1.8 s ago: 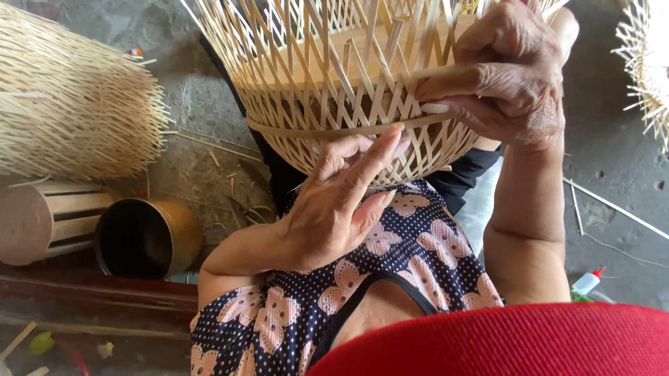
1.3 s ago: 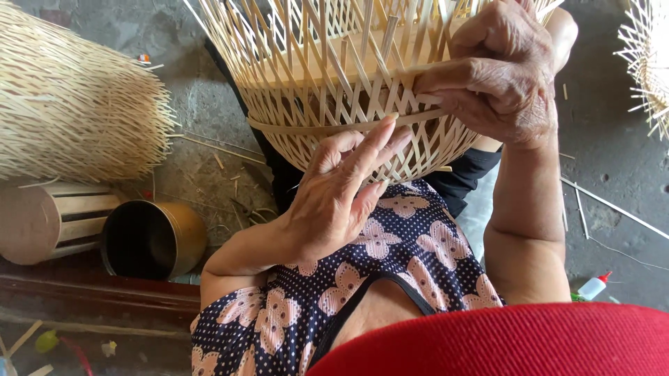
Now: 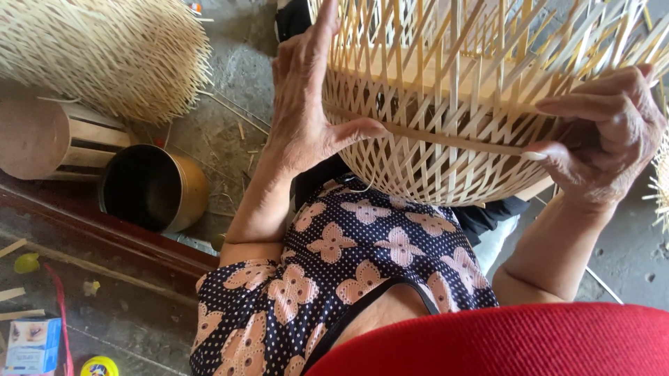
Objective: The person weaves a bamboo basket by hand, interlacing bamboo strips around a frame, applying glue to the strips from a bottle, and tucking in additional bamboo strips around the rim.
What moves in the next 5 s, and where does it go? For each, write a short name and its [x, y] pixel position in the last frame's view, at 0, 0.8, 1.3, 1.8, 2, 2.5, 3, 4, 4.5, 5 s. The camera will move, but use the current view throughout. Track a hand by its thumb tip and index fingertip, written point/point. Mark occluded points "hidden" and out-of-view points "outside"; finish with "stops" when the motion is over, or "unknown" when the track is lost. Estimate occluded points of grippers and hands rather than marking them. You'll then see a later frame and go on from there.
woven bamboo basket: [455, 94] [466, 99] [489, 104] [496, 103] [484, 101] [484, 108] [477, 107] [483, 110] [481, 109] [487, 112]
long thin bamboo strip: hidden hidden hidden [619, 122] [651, 127] [648, 144] [668, 166] [665, 177] [661, 183] [655, 205]
left hand: [381, 139]/[318, 21] [378, 119]/outside [426, 125]/[390, 43] [499, 130]/[551, 97] [498, 128]/[558, 93] [504, 127]/[533, 113] [501, 128]/[541, 111] [500, 128]/[536, 114] [500, 128]/[530, 115] [507, 131]/[528, 115]
right hand: [516, 162]/[548, 105] [511, 155]/[554, 109] [519, 160]/[550, 120] [552, 172]/[610, 147] [615, 131]/[614, 127] [538, 122]/[575, 99] [559, 108]/[583, 115] [584, 102]/[583, 98] [576, 104]/[600, 99] [535, 122]/[567, 102]

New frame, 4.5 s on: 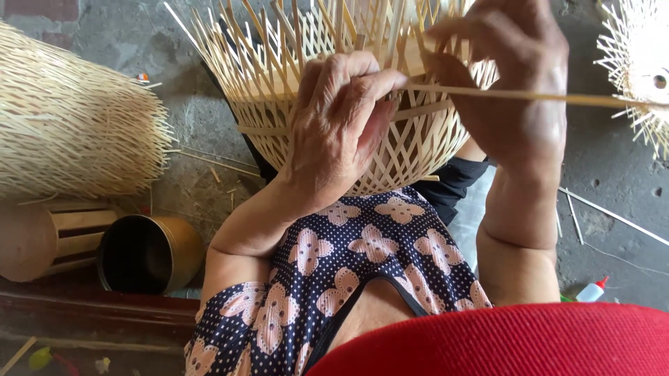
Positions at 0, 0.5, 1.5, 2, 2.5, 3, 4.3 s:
long thin bamboo strip: [533, 96] [537, 118] [477, 119] [484, 84] [514, 44] [447, 62] hidden
left hand: [389, 94]/[394, 74] [394, 95]/[393, 74] [403, 105]/[389, 88] [383, 86]/[376, 76] [387, 86]/[379, 74] [399, 79]/[378, 68] [395, 47]/outside
right hand: [433, 50]/[445, 38] [406, 78]/[423, 51] [397, 78]/[408, 60] [405, 95]/[421, 75] [407, 98]/[422, 94] [445, 67]/[452, 53] [439, 71]/[452, 59]

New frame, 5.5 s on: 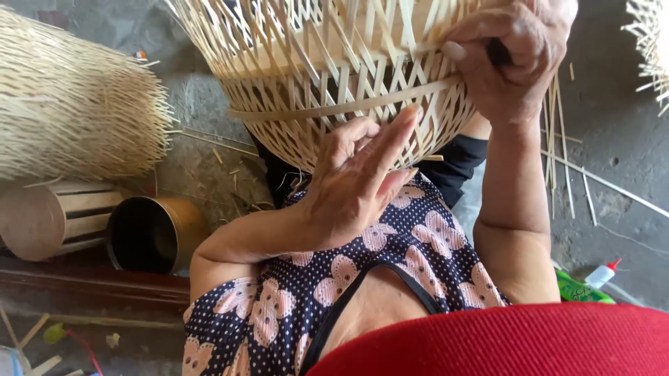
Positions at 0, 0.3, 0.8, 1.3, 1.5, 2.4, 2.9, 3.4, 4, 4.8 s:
woven bamboo basket: [350, 68] [354, 69] [360, 69] [358, 66] [356, 67] [364, 65] [365, 64] [354, 81] [357, 79] [364, 82]
left hand: [413, 170]/[398, 131] [402, 151]/[373, 108] [390, 100]/[357, 48] [386, 9]/outside [381, 31]/[368, 31] [370, 67]/[342, 23] [346, 110]/[326, 82] [361, 92]/[369, 78] [367, 111]/[366, 100] [279, 119]/[213, 48]
right hand: [451, 40]/[461, 37] [451, 48]/[463, 42] [457, 47]/[471, 39] [450, 46]/[466, 45] [448, 47]/[463, 45] [452, 48]/[468, 48] [453, 53]/[472, 45] [452, 56]/[473, 43] [446, 48]/[468, 34] [484, 103]/[511, 52]

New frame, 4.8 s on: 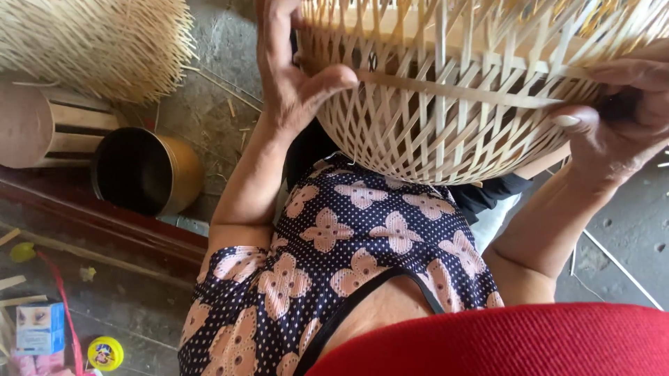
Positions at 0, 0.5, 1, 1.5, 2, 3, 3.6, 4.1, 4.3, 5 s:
woven bamboo basket: [450, 73] [444, 73] [457, 78] [460, 68] [470, 66] [501, 60] [494, 70] [510, 65] [528, 66] [463, 74]
long thin bamboo strip: hidden hidden hidden hidden [590, 105] [558, 83] [535, 103] [554, 97] [578, 102] [587, 127]
left hand: [353, 88]/outside [258, 20]/outside [280, 2]/outside [466, 118]/[478, 91] [468, 101]/[492, 81] [451, 88]/[469, 64] [441, 106]/[455, 82] [453, 103]/[462, 73] [478, 99]/[493, 72] [465, 111]/[489, 85]
right hand: [556, 128]/[597, 83] [532, 152]/[581, 111] [473, 144]/[524, 106] [468, 141]/[529, 94] [508, 160]/[554, 143] [495, 182]/[533, 173] [547, 303]/[580, 303] outside [650, 317]/[640, 300] [554, 117]/[588, 95]

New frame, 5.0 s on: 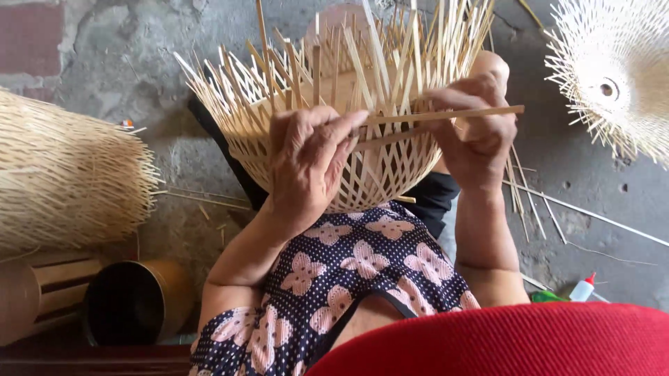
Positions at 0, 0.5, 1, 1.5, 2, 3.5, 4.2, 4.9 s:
long thin bamboo strip: [444, 115] [457, 108] [468, 103] [472, 108] [473, 127] [468, 140] [472, 119] [457, 105]
left hand: [358, 134]/[357, 112] [361, 124]/[363, 104] [367, 119]/[371, 100] [365, 118]/[365, 102] [365, 116]/[364, 105] [366, 121]/[364, 116] [372, 113]/[380, 98] [373, 125]/[368, 95]
right hand: [424, 115]/[434, 92] [419, 93]/[425, 77] [409, 84]/[431, 74] [408, 108]/[418, 76] [413, 107]/[429, 88] [383, 103]/[401, 99] [434, 166]/[454, 120] [421, 188]/[431, 133]

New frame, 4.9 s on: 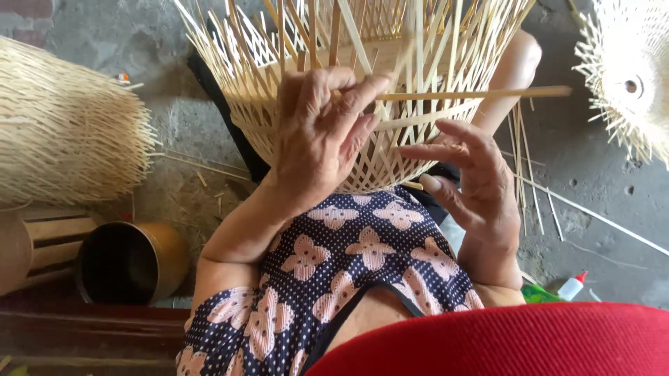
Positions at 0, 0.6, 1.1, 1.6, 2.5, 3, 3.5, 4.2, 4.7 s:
long thin bamboo strip: [473, 94] [472, 97] [482, 90] [466, 84] [475, 83] [471, 85] [474, 91] [466, 102] [465, 106]
left hand: [382, 111]/[380, 78] [392, 103]/[377, 83] [386, 91]/[399, 67] [392, 90]/[384, 64] [399, 93]/[384, 69] [393, 98]/[381, 70] [394, 96]/[375, 77] [396, 106]/[377, 85] [390, 102]/[371, 74]
right hand: [427, 179]/[443, 123] [419, 104]/[437, 76] [409, 96]/[428, 86] [421, 94]/[431, 77] [433, 146]/[450, 116] [450, 135]/[454, 115] [422, 138]/[445, 94] [419, 82]/[422, 63] [401, 79]/[408, 61]

